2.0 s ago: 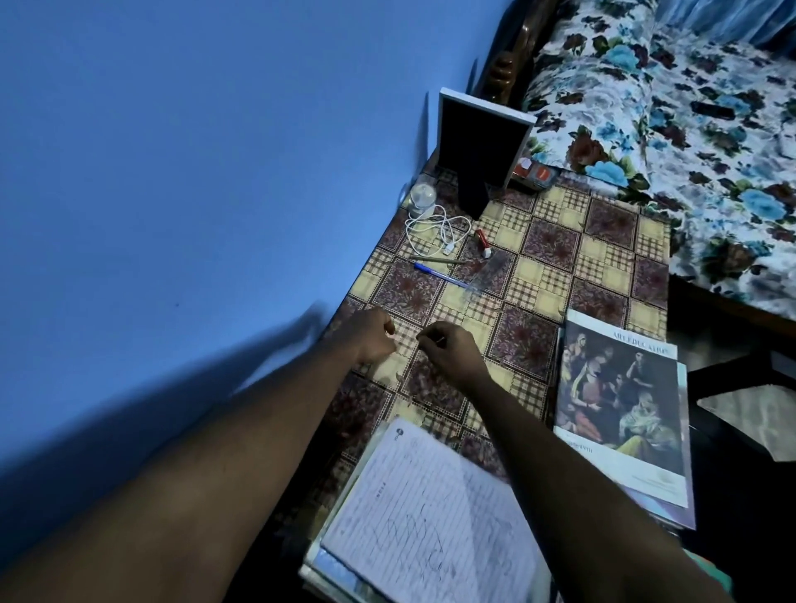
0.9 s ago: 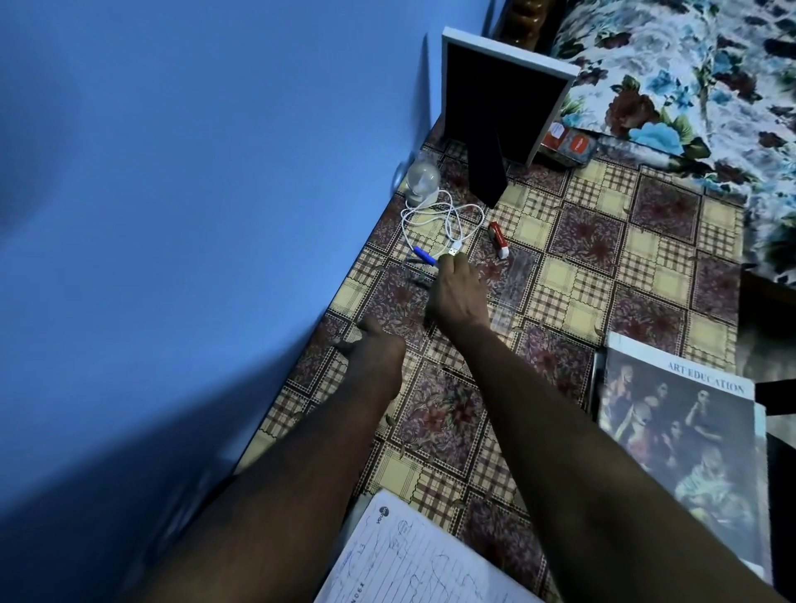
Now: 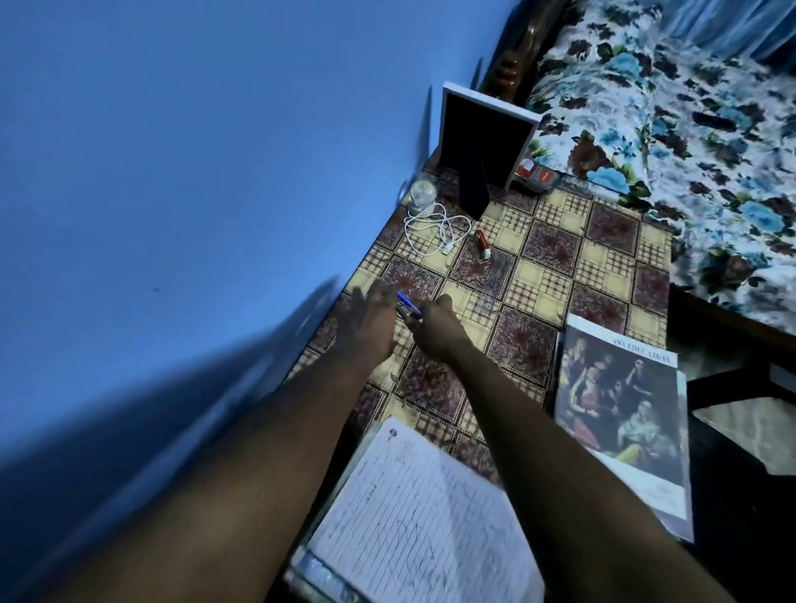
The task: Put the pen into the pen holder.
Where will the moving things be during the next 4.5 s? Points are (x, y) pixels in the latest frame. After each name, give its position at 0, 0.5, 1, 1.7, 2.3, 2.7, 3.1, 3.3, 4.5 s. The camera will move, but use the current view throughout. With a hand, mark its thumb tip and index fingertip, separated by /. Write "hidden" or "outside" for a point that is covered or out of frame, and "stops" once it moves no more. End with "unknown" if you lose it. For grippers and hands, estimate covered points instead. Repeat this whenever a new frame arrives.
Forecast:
blue-capped pen: (417, 311) (332, 358) (288, 469) (279, 499) (274, 492) stops
left hand: (380, 338)/(392, 281) (322, 380)/(322, 355) (219, 492)/(222, 474) (253, 478)/(246, 469) (273, 497)/(290, 469) (362, 397)/(373, 400) (454, 340)/(449, 338) (448, 350)/(440, 336) (434, 368)/(409, 289)
right hand: (411, 321)/(414, 321) (326, 368)/(332, 382) (285, 439)/(288, 463) (302, 470)/(308, 467) (328, 478)/(323, 464) (403, 435)/(396, 444) (482, 386)/(470, 382) (492, 367)/(485, 354) (498, 286)/(510, 261)

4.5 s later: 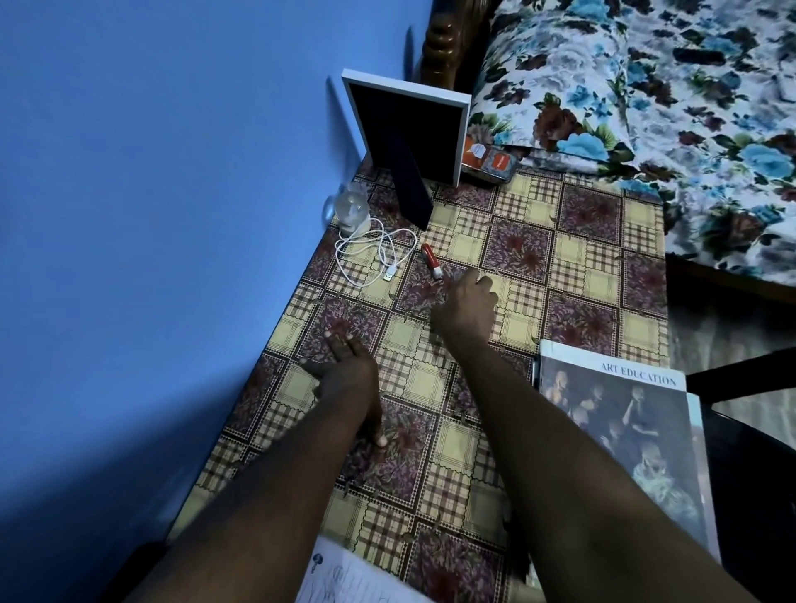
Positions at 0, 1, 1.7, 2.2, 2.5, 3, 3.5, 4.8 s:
small red and white tube: (432, 260) (431, 293) hidden hidden hidden hidden hidden hidden
clear plastic ruler: (450, 292) (419, 297) (235, 523) outside outside hidden hidden outside
left hand: (384, 434)/(345, 335) (386, 437)/(347, 336) (163, 507)/(159, 478) outside outside outside outside outside
right hand: (453, 314)/(464, 281) (428, 292)/(436, 294) (219, 502)/(201, 521) outside outside outside outside outside/(407, 592)

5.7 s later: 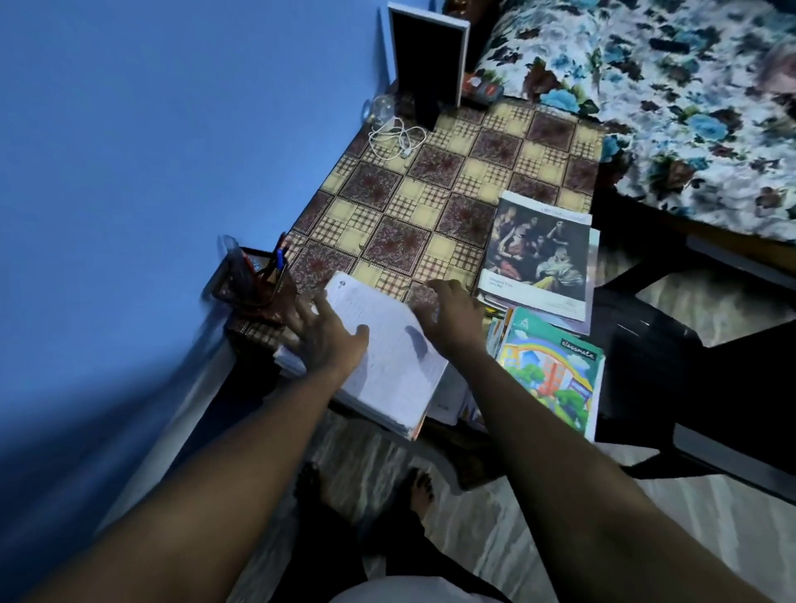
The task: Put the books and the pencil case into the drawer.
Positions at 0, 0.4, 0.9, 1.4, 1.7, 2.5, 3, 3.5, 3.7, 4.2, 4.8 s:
notebook stack with green Classmate cover: (550, 373) (538, 387) (543, 389) (570, 337) (465, 249) (327, 217) (334, 213) stops
book stack with Art Education cover: (539, 256) (539, 256) (539, 256) (539, 256) (539, 256) (539, 256) (539, 256) (538, 255) (542, 259) (540, 246) (545, 224)
left hand: (369, 327)/(335, 300) (531, 360)/(483, 345) (552, 357)/(513, 361) (553, 301)/(555, 311) (462, 216)/(454, 235) (327, 204)/(315, 183) (429, 218)/(429, 193) (506, 268)/(495, 240) (497, 275)/(490, 234) (508, 267)/(487, 260) (517, 238)/(500, 206)
right hand: (423, 306)/(437, 288) (571, 357)/(601, 376) (568, 374)/(556, 389) (584, 309)/(573, 319) (484, 244)/(471, 254) (339, 216)/(345, 221) (461, 222)/(467, 223) (565, 273)/(568, 281) (567, 278)/(570, 281) (556, 283)/(569, 267) (551, 260)/(566, 243)

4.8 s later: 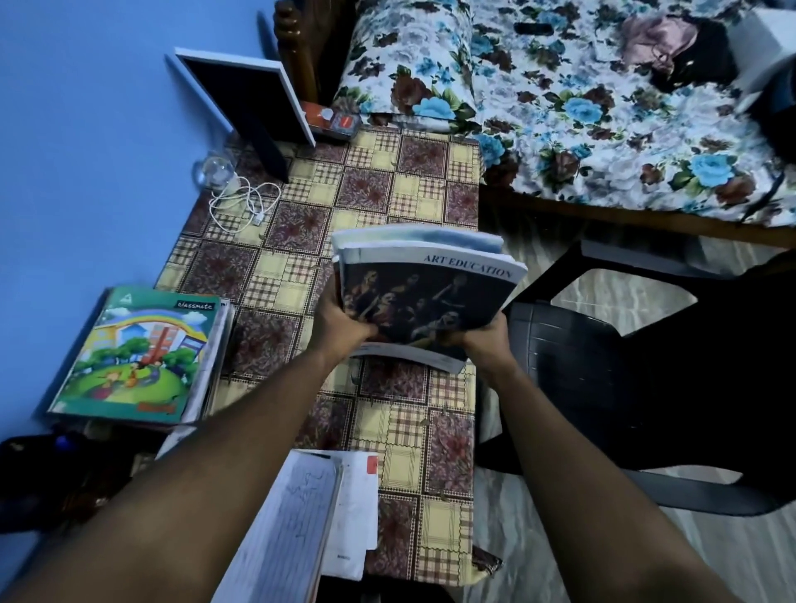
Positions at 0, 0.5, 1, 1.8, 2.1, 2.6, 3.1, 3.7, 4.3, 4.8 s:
book stack with Art Education cover: (420, 298) (396, 269) (303, 242) (261, 239) (246, 248) (239, 251) stops
left hand: (388, 328)/(362, 290) (358, 315)/(341, 268) (257, 253)/(237, 231) (207, 248)/(210, 247) (196, 248)/(196, 249) (190, 270)/(171, 262) (241, 278)/(208, 252) (393, 422)/(388, 410) outside outside
right hand: (434, 342)/(450, 312) (410, 322)/(419, 308) (316, 261)/(317, 264) (291, 252)/(306, 270) (296, 270)/(312, 266) (282, 288)/(288, 272) (305, 305)/(316, 290) (432, 401)/(430, 394) outside outside

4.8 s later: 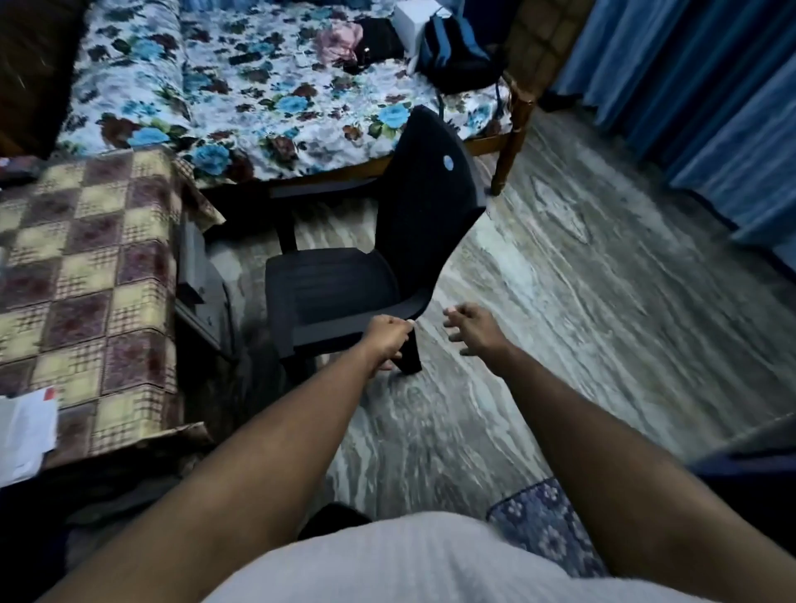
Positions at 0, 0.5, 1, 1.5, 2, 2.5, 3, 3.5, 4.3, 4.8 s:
black plastic armchair: (376, 274) (376, 274) (376, 274) (376, 274) (376, 274) (376, 274) (376, 274) (389, 285) (438, 286) (451, 278)
left hand: (412, 317)/(411, 325) (436, 245)/(435, 258) (456, 149)/(451, 170) (450, 98)/(454, 115) (368, 72)/(361, 102) (307, 88)/(319, 88) (313, 133)/(320, 145) (330, 173)/(338, 200) (400, 177)/(417, 206) (403, 182)/(416, 199)
right hand: (449, 306)/(446, 317) (489, 250)/(482, 261) (500, 129)/(503, 136) (472, 73)/(463, 91) (376, 65)/(375, 83) (289, 75)/(294, 88) (291, 127)/(290, 137) (296, 177)/(293, 193) (356, 173)/(366, 189) (360, 176)/(372, 190)

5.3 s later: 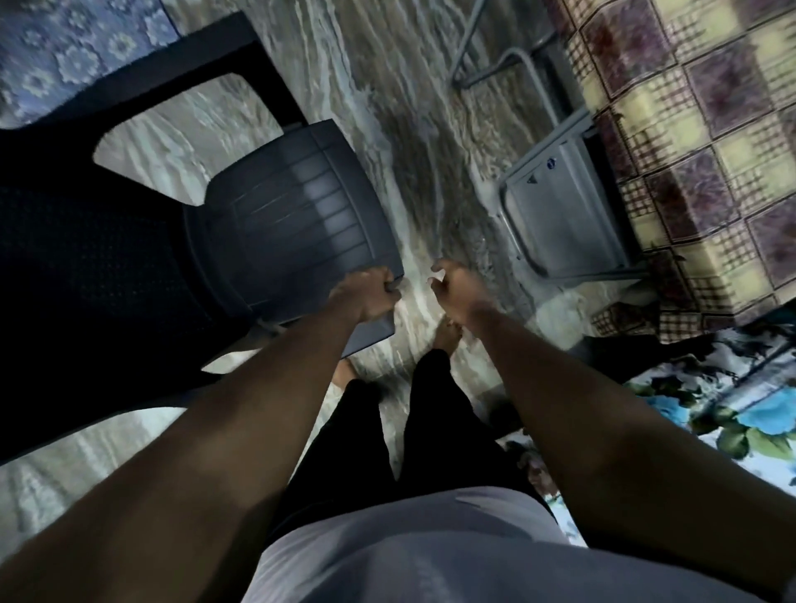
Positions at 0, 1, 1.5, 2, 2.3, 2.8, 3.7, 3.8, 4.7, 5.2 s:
grey metal drawer: (606, 193) hidden hidden (559, 215) (549, 217) (549, 220) (535, 236) stops
orange and grey pencil case: hidden hidden hidden hidden hidden hidden outside outside outside (617, 201)
left hand: (402, 291)/(388, 287) (561, 201)/(545, 200) (587, 202)/(567, 189) (548, 217)/(542, 220) (511, 238)/(510, 237) (507, 243)/(496, 241) outside outside outside (571, 193)/(577, 190)

